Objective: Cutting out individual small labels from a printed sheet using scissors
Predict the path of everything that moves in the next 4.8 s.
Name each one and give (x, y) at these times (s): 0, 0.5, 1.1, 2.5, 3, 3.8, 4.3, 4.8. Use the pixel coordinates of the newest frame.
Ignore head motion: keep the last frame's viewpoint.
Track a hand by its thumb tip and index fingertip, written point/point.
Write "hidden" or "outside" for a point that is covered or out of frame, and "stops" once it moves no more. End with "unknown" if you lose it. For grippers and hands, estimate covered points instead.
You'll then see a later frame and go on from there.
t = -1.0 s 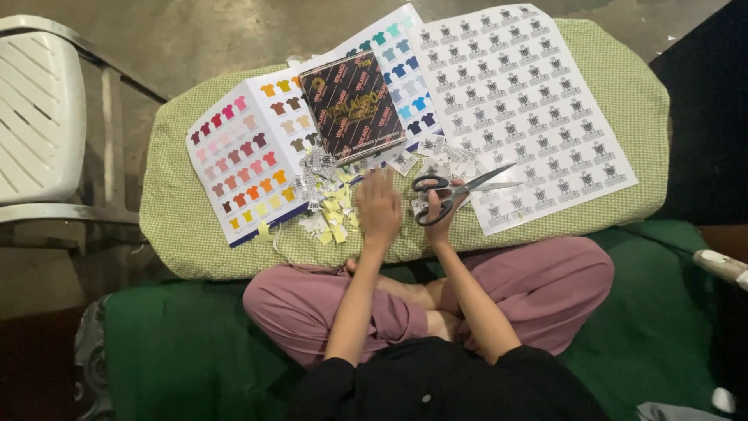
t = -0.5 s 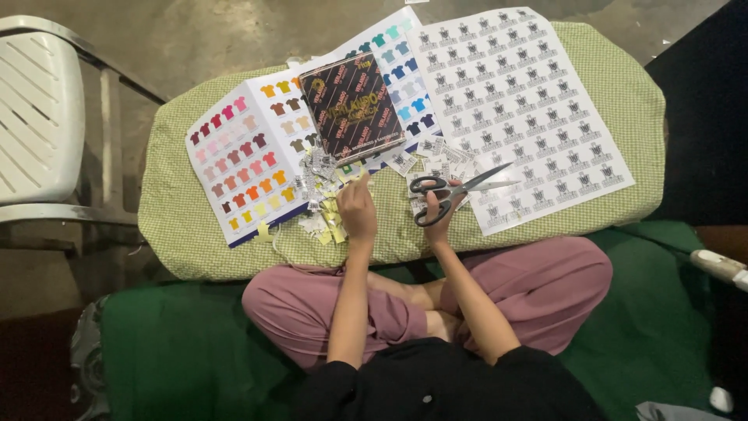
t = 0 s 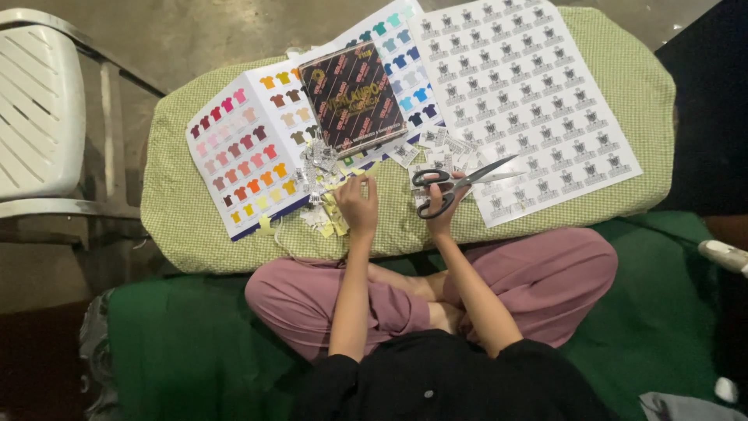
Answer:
small cut paper label: (362, 180) (305, 158) hidden hidden hidden hidden hidden hidden
left hand: (371, 175)/(370, 177) (312, 162)/(306, 157) (391, 210)/(374, 181) (401, 176)/(374, 153) (400, 169)/(368, 153) (402, 168)/(373, 151) (405, 169)/(371, 152) (391, 174)/(357, 165)

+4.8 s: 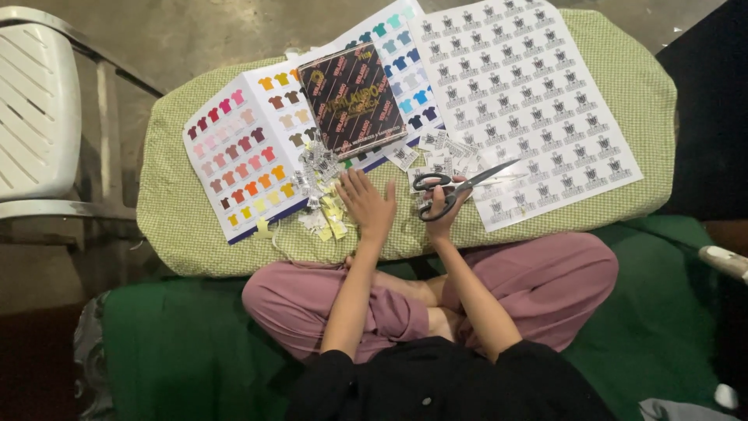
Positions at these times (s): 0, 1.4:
left hand: (392, 178)/(358, 169) (419, 206)/(415, 178)

